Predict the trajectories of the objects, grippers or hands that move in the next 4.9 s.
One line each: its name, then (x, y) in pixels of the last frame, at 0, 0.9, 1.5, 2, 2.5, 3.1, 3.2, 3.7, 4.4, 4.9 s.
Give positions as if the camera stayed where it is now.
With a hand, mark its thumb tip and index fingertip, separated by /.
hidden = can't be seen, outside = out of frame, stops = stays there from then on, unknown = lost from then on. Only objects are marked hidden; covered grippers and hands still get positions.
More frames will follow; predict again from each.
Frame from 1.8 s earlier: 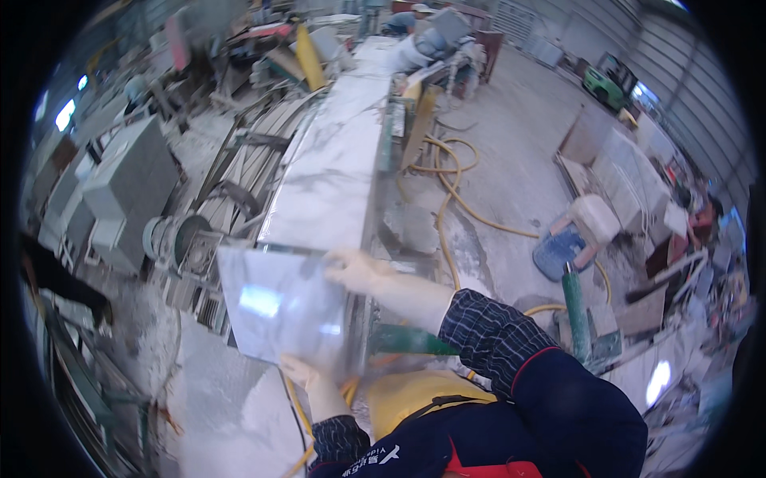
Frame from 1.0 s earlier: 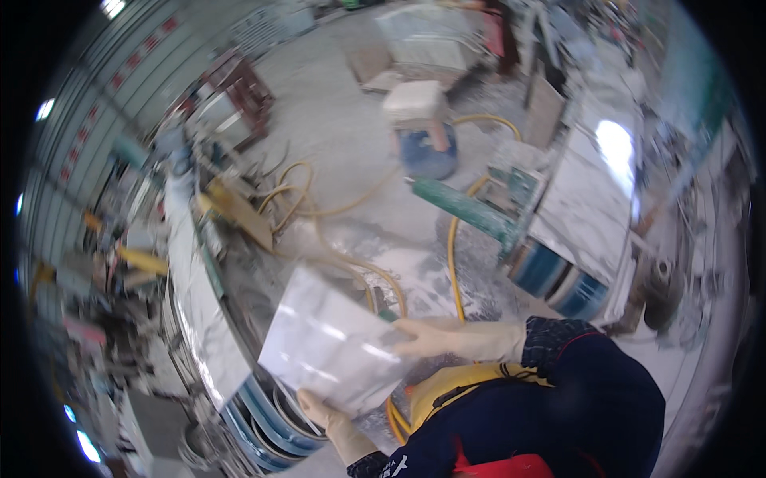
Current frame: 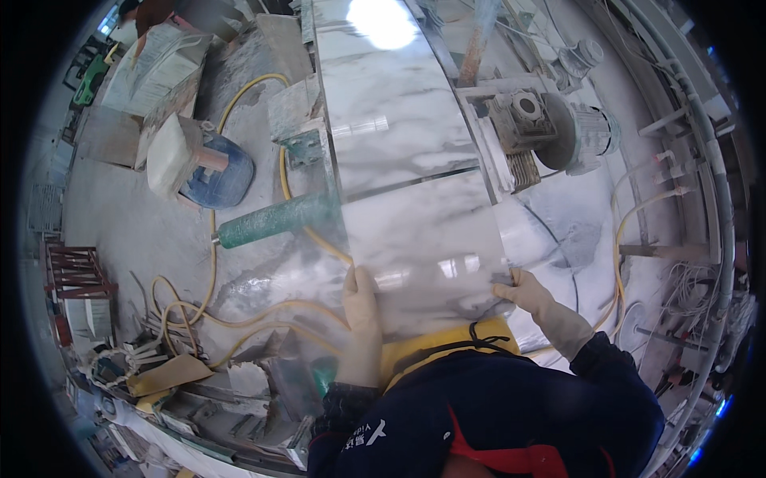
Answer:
white marble tile with grey veins: (425, 253) (427, 237) (427, 228) (422, 220) (421, 220) (417, 211) (416, 212) (413, 206) (413, 203) (409, 198)
left hand: (361, 269)/(369, 264) (362, 249)/(368, 243) (360, 238)/(363, 233) (357, 251)/(352, 245) (366, 266)/(361, 266) (363, 265)/(358, 261) (362, 264)/(358, 261) (359, 261)/(358, 260) (360, 256)/(359, 256) (356, 253)/(356, 255)
right hand: (492, 289)/(491, 281) (491, 271)/(491, 264) (491, 222)/(495, 204) (434, 172)/(437, 138) (418, 165)/(421, 133) stops

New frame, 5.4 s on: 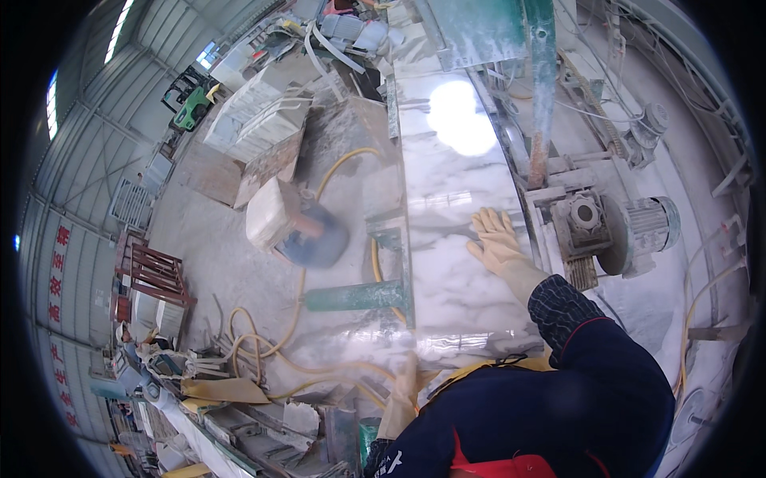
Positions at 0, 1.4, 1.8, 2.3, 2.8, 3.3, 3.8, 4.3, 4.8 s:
white marble tile with grey veins: (470, 293) (467, 285) (464, 285) (465, 280) (463, 276) (463, 274) (466, 272) (463, 271) (483, 249)
left hand: (413, 353)/(426, 354) (427, 457)/(435, 452) (397, 427)/(403, 423) (405, 433)/(416, 433) (398, 426)/(411, 423) (405, 436)/(410, 434) (403, 437)/(408, 434) (399, 432)/(411, 429) outside
right hand: (471, 244)/(476, 217) (472, 229)/(477, 200) (474, 224)/(477, 196) (475, 222)/(478, 193) (475, 218)/(477, 190) (476, 210)/(476, 189) (478, 203)/(476, 185) (476, 199)/(474, 182) (475, 180)/(475, 165)

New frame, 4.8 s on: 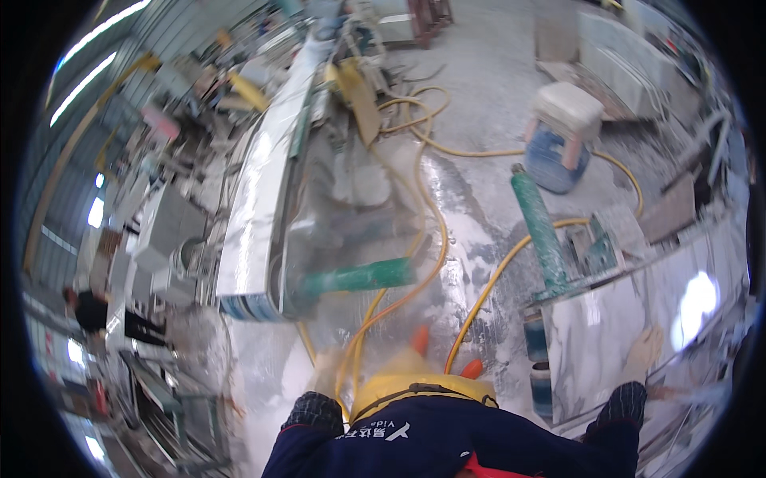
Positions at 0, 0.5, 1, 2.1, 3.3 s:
white marble tile with grey veins: (595, 349) (627, 328) stops
white marble tile with grey veins: (248, 257) (248, 257) (248, 257) (272, 281) (276, 286)
left hand: (333, 344)/(339, 349) (271, 298)/(260, 289) (293, 230)/(281, 219) (239, 292)/(230, 288) (249, 318)/(248, 319)
right hand: (648, 329)/(658, 326) (523, 300)/(529, 286) (501, 380)/(512, 376) (460, 331)/(468, 328) (441, 317)/(445, 316)

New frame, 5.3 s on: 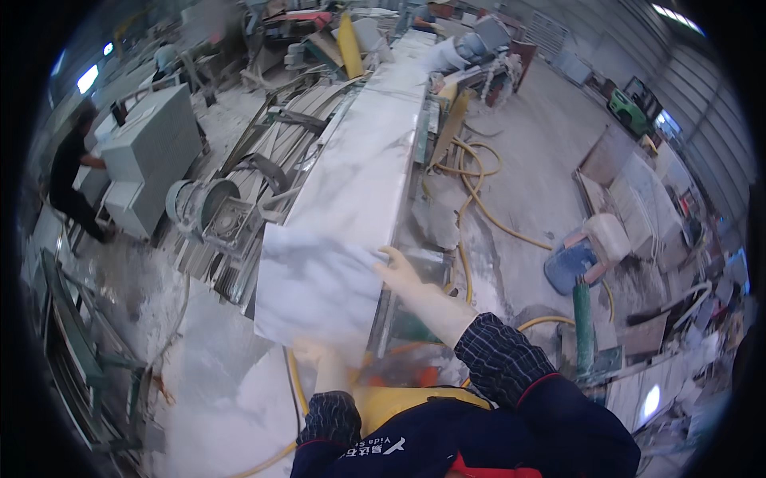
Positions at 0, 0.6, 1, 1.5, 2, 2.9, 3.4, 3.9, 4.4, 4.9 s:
white marble tile with grey veins: (317, 290) (322, 332) (514, 348) (565, 420) (563, 427) (567, 426) (568, 423) (567, 421) (569, 420) (573, 418)
left hand: (296, 335)/(291, 337) (307, 332)/(315, 331) (455, 320)/(453, 323) (573, 377)/(561, 384) (577, 386)/(565, 388) (580, 387)/(569, 386) (550, 383)/(543, 381) (547, 389)/(541, 390) (542, 373)/(530, 380) (433, 363)/(434, 355)
right hand: (372, 267)/(379, 249) (408, 362)/(395, 335) (545, 406)/(534, 412) (538, 469)/outside (537, 470)/(525, 473) (548, 472)/outside (594, 416)/(605, 417) (593, 412)/(603, 413) stops

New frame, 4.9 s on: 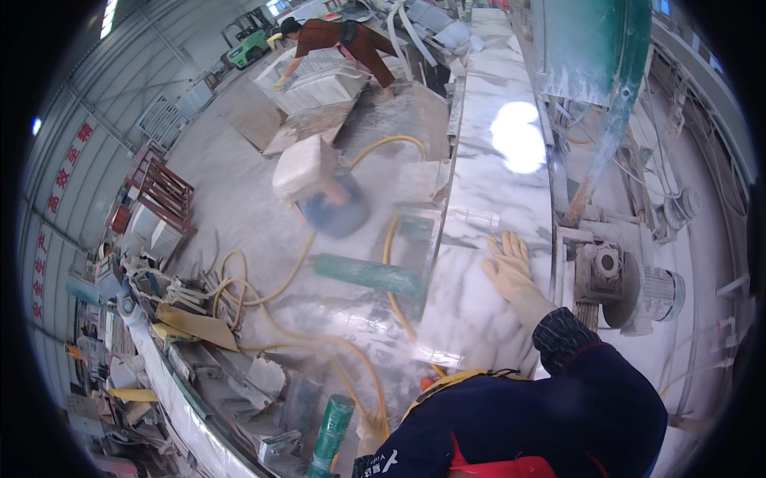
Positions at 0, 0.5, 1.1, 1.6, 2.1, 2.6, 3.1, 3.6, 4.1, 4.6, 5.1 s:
white marble tile with grey veins: (481, 308) (484, 301) (485, 290) (486, 287) (484, 291) (485, 290) (484, 285) (480, 282) (485, 283) (488, 276) (493, 281)
left hand: (383, 423)/(379, 417) (353, 413)/(361, 410) (355, 407)/(363, 405) (352, 410)/(360, 407) (362, 444)/(369, 440) (367, 474)/(381, 474) (358, 474)/(372, 470) (354, 436)/(359, 433) (387, 468)/(391, 467) (365, 468)/(370, 465) outside
right hand: (486, 264)/(494, 237) (477, 262)/(487, 235) (477, 258)/(488, 232) (478, 253)/(490, 227) (482, 241)/(493, 216) (487, 232)/(494, 211) (489, 224)/(494, 207) (488, 249)/(493, 226) (478, 259)/(485, 231) (474, 325)/(458, 299) (493, 308)/(472, 277)

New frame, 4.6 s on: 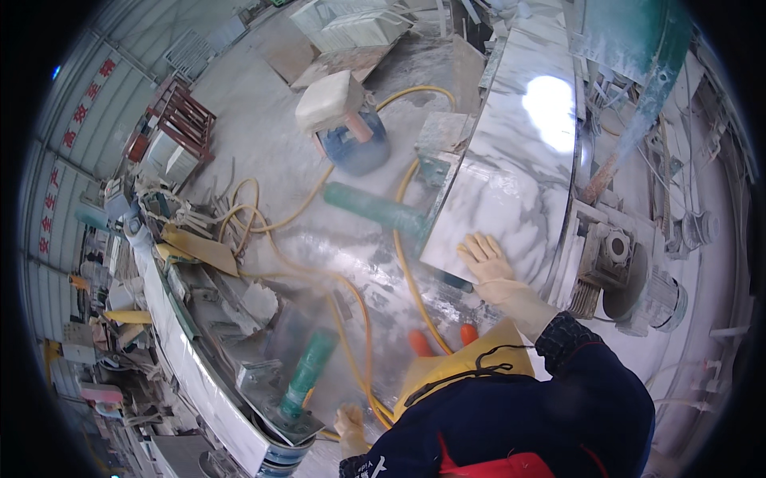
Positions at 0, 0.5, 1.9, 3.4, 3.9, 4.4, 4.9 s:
white marble tile with grey veins: (496, 227) (458, 268) (406, 272) stops
white marble tile with grey veins: (230, 424) (230, 424) (230, 424) (255, 444) stops
left hand: (338, 410)/(344, 407) (314, 461)/(317, 464) (243, 392)/(232, 389) (247, 446)/(240, 448) (276, 470)/(264, 469) outside (302, 465)/(311, 473)
right hand: (473, 279)/(462, 248) (495, 266)/(480, 229) (414, 304)/(419, 298) (422, 315)/(426, 317) (404, 317)/(410, 318) (404, 313)/(407, 309) (403, 311)/(409, 307)

